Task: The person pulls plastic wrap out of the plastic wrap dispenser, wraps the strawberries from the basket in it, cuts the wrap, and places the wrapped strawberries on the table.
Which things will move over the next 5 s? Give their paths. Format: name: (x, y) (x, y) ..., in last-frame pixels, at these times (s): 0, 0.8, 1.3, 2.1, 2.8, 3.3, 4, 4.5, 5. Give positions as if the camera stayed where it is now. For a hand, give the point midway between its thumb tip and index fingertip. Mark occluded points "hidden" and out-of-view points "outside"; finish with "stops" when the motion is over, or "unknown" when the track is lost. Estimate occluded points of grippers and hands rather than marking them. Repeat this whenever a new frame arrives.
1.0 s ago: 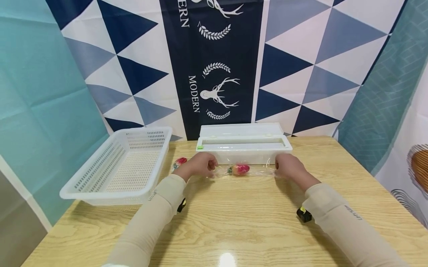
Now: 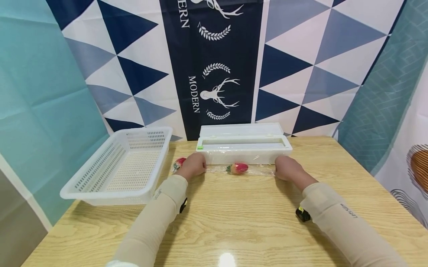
sheet of clear plastic wrap: (242, 164) (229, 169) stops
left hand: (211, 171) (210, 146) stops
right hand: (285, 173) (239, 156) (215, 146) (207, 151) (213, 150) (220, 148) stops

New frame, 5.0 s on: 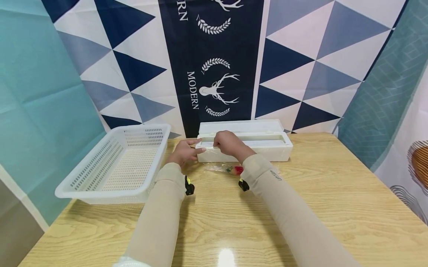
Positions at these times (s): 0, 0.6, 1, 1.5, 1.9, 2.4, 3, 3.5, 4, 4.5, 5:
right hand: (223, 145) (225, 146) (235, 145) (245, 146) (247, 146) (259, 145) (273, 146) (277, 145) (289, 145) (294, 145) (291, 148)

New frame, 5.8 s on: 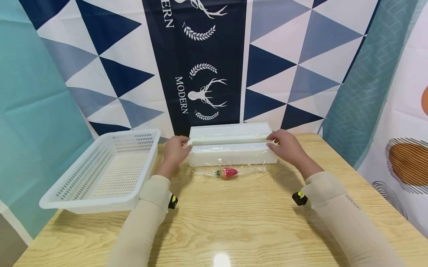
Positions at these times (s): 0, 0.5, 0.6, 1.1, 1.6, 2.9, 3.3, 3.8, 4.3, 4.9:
red strawberry with green top: (228, 173) (229, 173) (229, 173) (231, 177) (231, 191) (233, 191) (233, 191) (233, 185) stops
sheet of clear plastic wrap: (231, 170) (229, 171) (229, 171) (231, 175) (229, 191) (233, 191) (231, 191) (233, 185) (237, 182) (238, 182)
left hand: (200, 145) (230, 175) (231, 176) (233, 177) (232, 187) (234, 195) (235, 190) (237, 187) (237, 185) (240, 184)
right hand: (274, 144) (241, 173) (239, 174) (241, 176) (243, 188) (244, 194) (243, 191) (241, 182) (248, 173) (249, 174)

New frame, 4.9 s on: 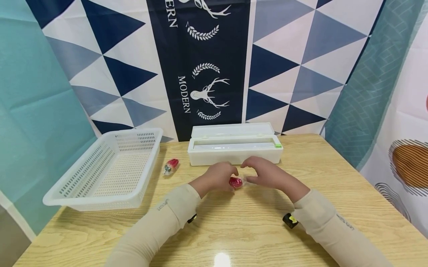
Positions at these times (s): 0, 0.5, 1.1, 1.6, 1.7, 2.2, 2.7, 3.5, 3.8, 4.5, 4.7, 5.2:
red strawberry with green top: (235, 182) (235, 183) (233, 167) (234, 157) (237, 156) (246, 159) (249, 164) (239, 159) (239, 152) (236, 155) (233, 156) (230, 159)
sheet of clear plastic wrap: (239, 182) (239, 183) (240, 166) (237, 157) (237, 155) (245, 156) (249, 163) (236, 157) (229, 152) (231, 154) (230, 156) (229, 159)
left hand: (242, 184) (240, 185) (238, 168) (239, 157) (242, 157) (249, 160) (252, 166) (241, 158) (226, 152) (234, 153) (235, 154) (236, 157)
right hand: (251, 174) (251, 175) (254, 168) (252, 159) (251, 158) (251, 161) (245, 164) (249, 157) (254, 152) (251, 154) (248, 155) (244, 155)

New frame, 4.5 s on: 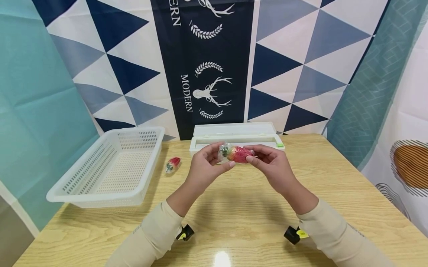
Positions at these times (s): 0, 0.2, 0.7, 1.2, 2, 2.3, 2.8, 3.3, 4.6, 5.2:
red strawberry with green top: (239, 154) (236, 155) (233, 158) (235, 161) (232, 166) (233, 164) (235, 171) (229, 169) (172, 146) (186, 154)
sheet of clear plastic wrap: (234, 154) (233, 155) (232, 158) (233, 161) (231, 166) (231, 164) (233, 171) (228, 169) (172, 146) (186, 154)
left hand: (237, 153) (238, 153) (239, 156) (237, 156) (238, 163) (239, 163) (243, 172) (236, 171) (180, 148) (191, 157)
right hand: (253, 153) (251, 155) (247, 154) (248, 159) (245, 163) (246, 161) (245, 163) (246, 165) (248, 187) (247, 189)

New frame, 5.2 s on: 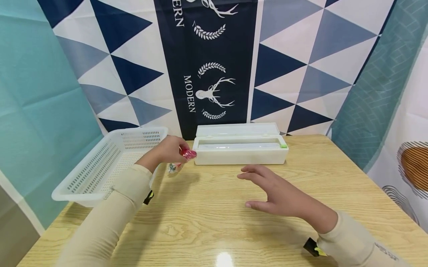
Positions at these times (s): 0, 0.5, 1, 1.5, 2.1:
red strawberry with green top: (189, 154) (189, 161) (191, 166) stops
sheet of clear plastic wrap: (189, 154) (189, 161) (191, 166) stops
left hand: (194, 158) (191, 164) (195, 168) stops

